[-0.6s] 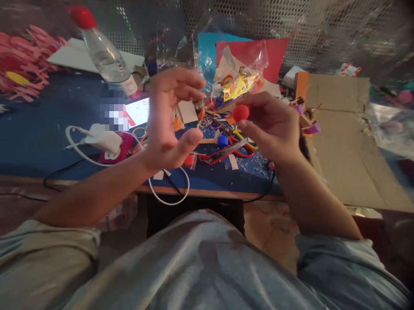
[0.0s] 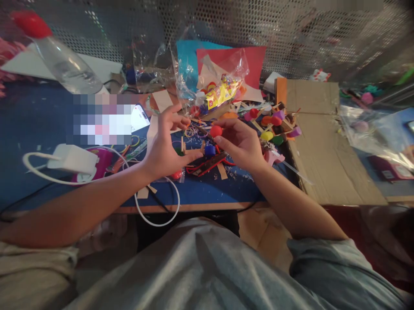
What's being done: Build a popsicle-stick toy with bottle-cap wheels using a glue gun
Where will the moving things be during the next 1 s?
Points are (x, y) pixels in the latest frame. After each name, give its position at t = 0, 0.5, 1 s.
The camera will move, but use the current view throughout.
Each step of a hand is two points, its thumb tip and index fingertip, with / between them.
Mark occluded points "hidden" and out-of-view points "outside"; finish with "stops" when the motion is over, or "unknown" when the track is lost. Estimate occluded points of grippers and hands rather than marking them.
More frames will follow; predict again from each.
red clay ball: (216, 132) (217, 129) (209, 139)
left hand: (204, 160)/(181, 107) (201, 156)/(193, 119) (205, 153)/(201, 127)
right hand: (213, 139)/(213, 124) (214, 137)/(218, 120) (208, 147)/(208, 134)

